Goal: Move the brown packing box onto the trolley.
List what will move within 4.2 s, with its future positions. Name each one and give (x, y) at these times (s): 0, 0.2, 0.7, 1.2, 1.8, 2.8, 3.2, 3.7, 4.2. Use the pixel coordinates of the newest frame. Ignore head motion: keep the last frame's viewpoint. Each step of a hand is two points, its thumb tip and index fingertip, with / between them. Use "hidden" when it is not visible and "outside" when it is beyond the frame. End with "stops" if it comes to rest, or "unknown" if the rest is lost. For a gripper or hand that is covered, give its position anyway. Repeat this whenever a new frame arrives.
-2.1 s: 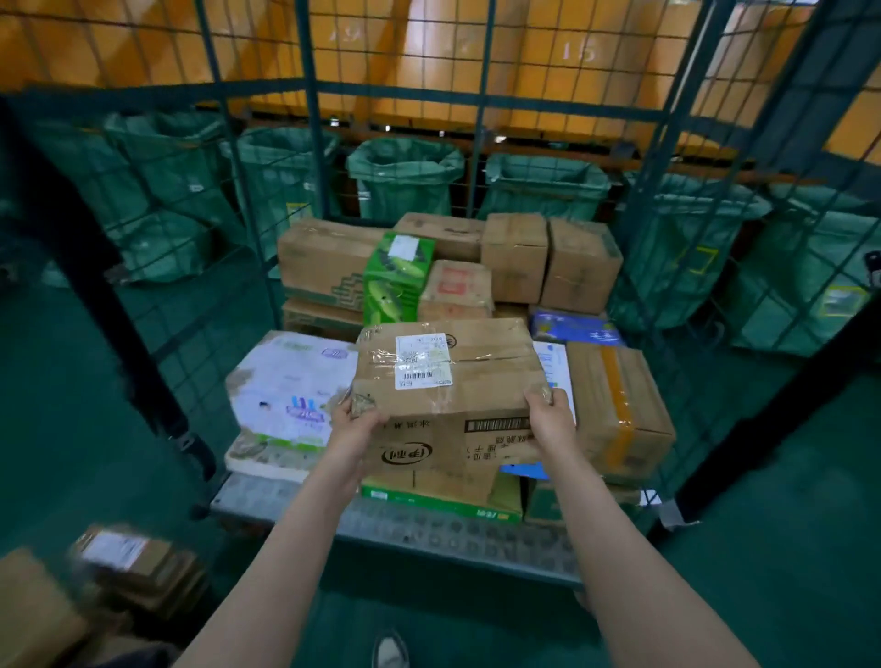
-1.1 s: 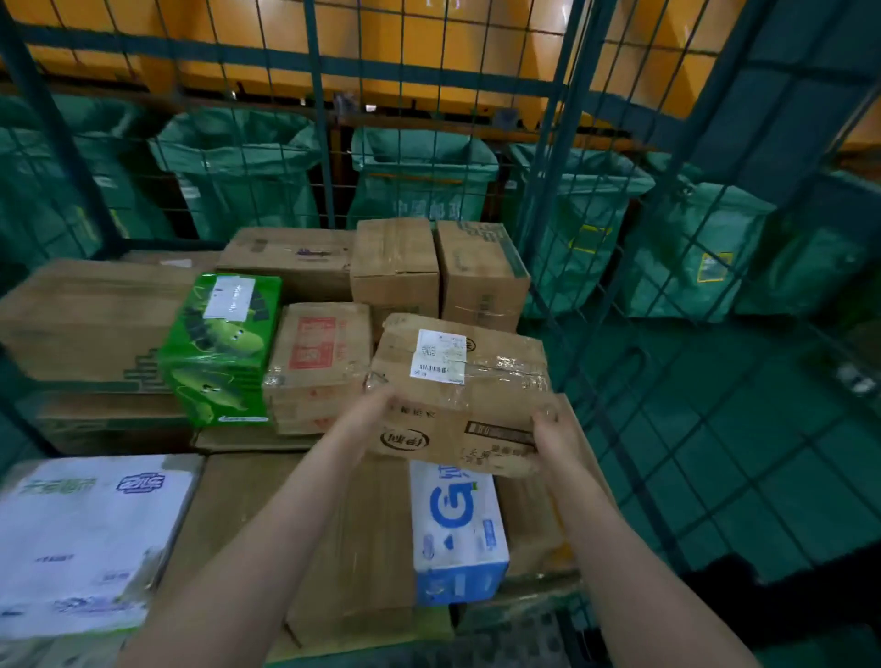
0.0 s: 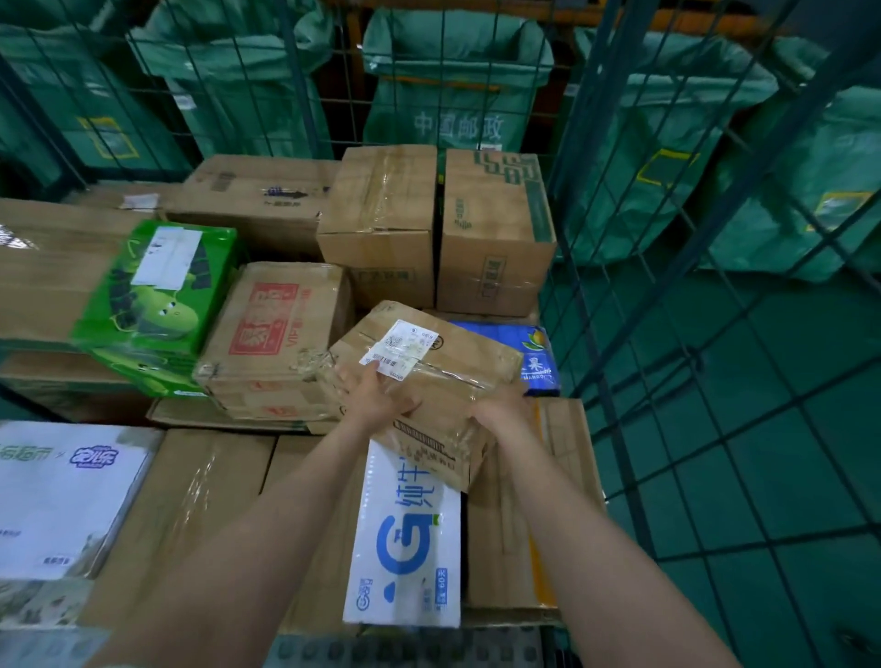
taped brown carton with oval logo: (424, 386) (421, 389) (451, 367) (389, 340) (386, 340) (387, 357) (387, 357) hidden hidden
left hand: (424, 400)/(378, 364) (412, 402)/(355, 375) (455, 381)/(407, 361) (366, 344)/(337, 328) (363, 351)/(338, 328) (2, 614)/outside outside unknown
right hand: (464, 405)/(488, 391) (470, 381)/(532, 345) (491, 394)/(519, 387) (414, 370)/(449, 362) (409, 363)/(451, 345) (105, 545)/(142, 493) outside unknown

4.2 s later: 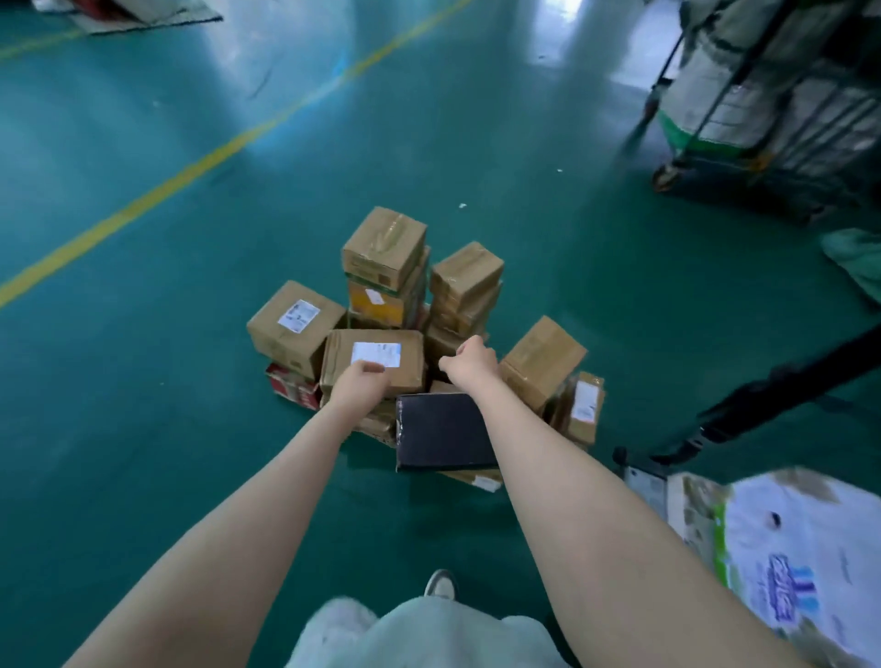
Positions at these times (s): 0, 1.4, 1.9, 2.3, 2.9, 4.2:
brown box printed COFFEE: (373, 364) (373, 364) (374, 354) (367, 331) (364, 321) outside
left hand: (384, 376)/(381, 367) (330, 375)/(324, 373) (336, 370)/(322, 372) (326, 340)/(310, 341) (304, 324)/(293, 322) outside
right hand: (446, 359)/(466, 348) (407, 384)/(418, 385) (401, 376)/(418, 372) (395, 351)/(413, 343) (389, 348)/(425, 345) outside

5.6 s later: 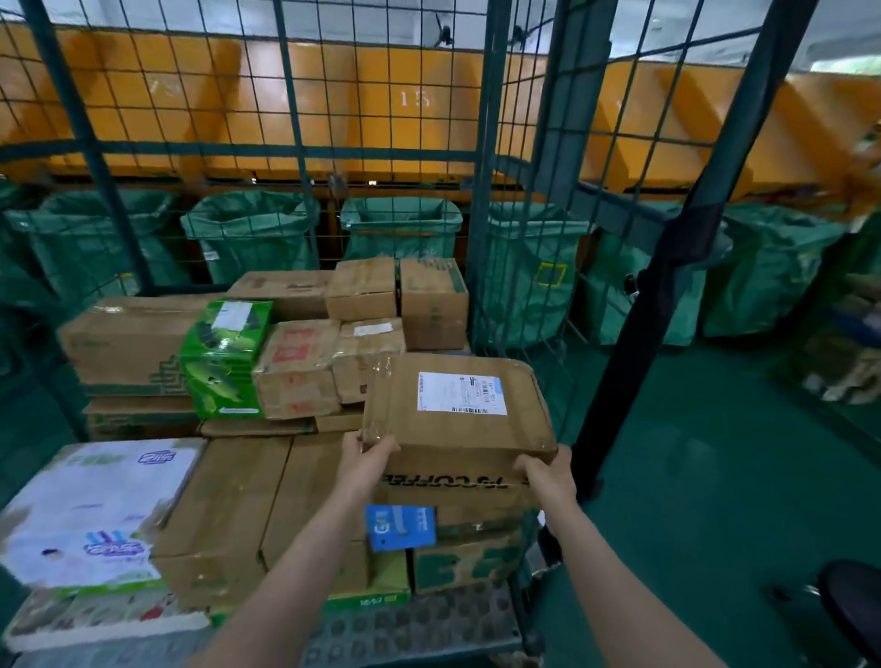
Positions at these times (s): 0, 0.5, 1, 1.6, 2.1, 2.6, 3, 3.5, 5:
brown box printed COFFEE: (458, 424) (450, 395) (471, 368) (476, 360) (463, 358) (461, 351) (459, 353) (452, 360) (453, 360)
left hand: (396, 442)/(377, 436) (410, 397)/(390, 394) (414, 356)/(400, 355) (423, 340)/(408, 337) (422, 334)/(402, 337) (420, 323)/(408, 330) (415, 318)/(412, 324) (414, 328)/(406, 333) (416, 335)/(408, 337)
right hand: (518, 464)/(544, 443) (507, 398)/(524, 389) (500, 354)/(521, 352) (501, 348)/(525, 343) (496, 338)/(519, 338) (495, 321)/(513, 327) (486, 323)/(507, 328) (481, 333)/(501, 336) (474, 332)/(500, 333)

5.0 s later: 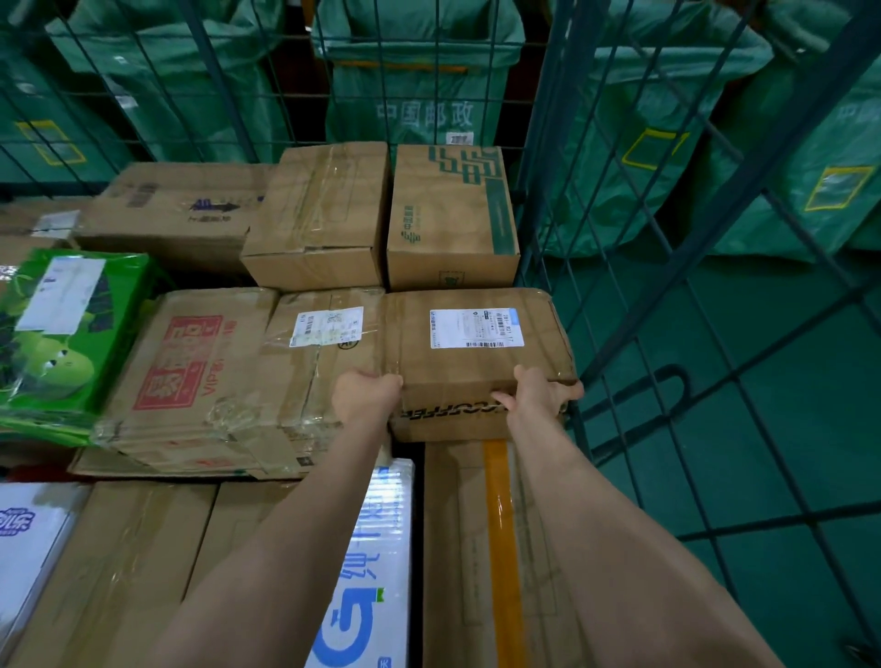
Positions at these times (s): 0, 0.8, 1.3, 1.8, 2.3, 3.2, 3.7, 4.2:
left hand: (400, 375)/(386, 378) (396, 389)/(395, 370) (282, 466)/(287, 450) outside unknown
right hand: (519, 383)/(573, 378) (472, 363)/(509, 389) (343, 448)/(353, 430) outside outside unknown

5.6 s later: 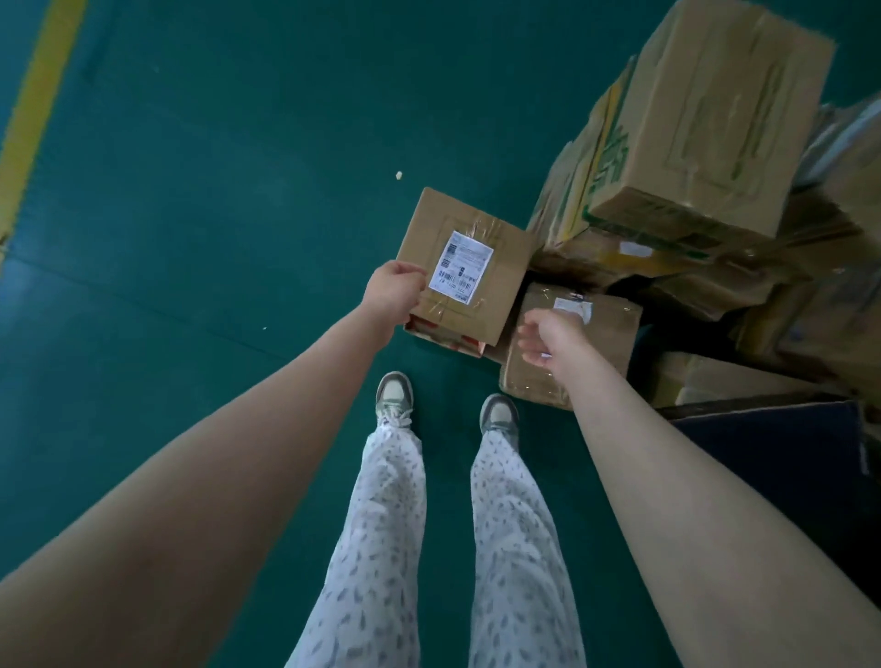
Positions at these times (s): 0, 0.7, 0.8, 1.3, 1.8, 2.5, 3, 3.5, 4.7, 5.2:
square brown box with green stripe and QR code: (463, 269) (454, 264) (442, 266) (427, 188) (525, 193) outside outside outside outside outside
left hand: (416, 282)/(426, 273) (409, 287)/(387, 278) (400, 280)/(374, 274) (322, 200)/(306, 196) (291, 118)/(285, 95) outside unknown
right hand: (526, 323)/(521, 322) (480, 297)/(509, 294) (478, 277)/(504, 272) (477, 214)/(535, 201) (614, 309)/(716, 288) outside outside unknown

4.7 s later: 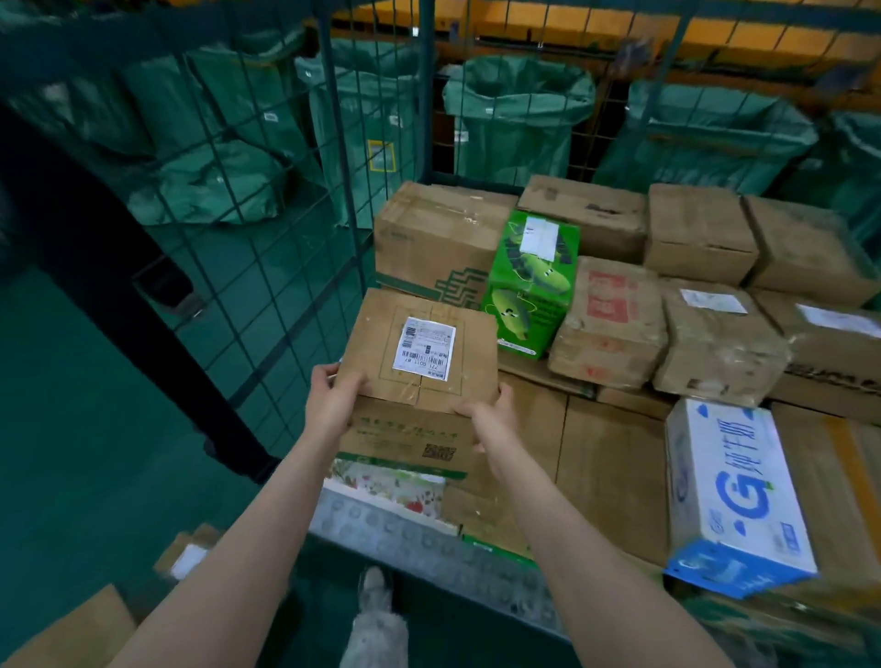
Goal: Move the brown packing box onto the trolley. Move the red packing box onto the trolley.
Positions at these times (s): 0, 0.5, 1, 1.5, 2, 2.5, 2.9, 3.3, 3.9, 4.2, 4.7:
square brown box with green stripe and QR code: (417, 376) (410, 313) (397, 321) stops
left hand: (362, 372)/(349, 367) (359, 283)/(350, 284) (367, 298)/(341, 292) (362, 290)/(345, 289) (378, 302)/(347, 289) (377, 303)/(346, 284) (353, 297)/(325, 288) (350, 309)/(322, 320) (312, 400)/(281, 419) (231, 481)/(203, 511) outside
right hand: (456, 403)/(490, 379) (422, 315)/(458, 308) (405, 321)/(437, 312) (411, 323)/(443, 307) (403, 330)/(447, 308) (398, 323)/(444, 303) (403, 321)/(451, 314) (417, 330)/(450, 316) (381, 391)/(400, 358) (323, 445)/(327, 401) outside

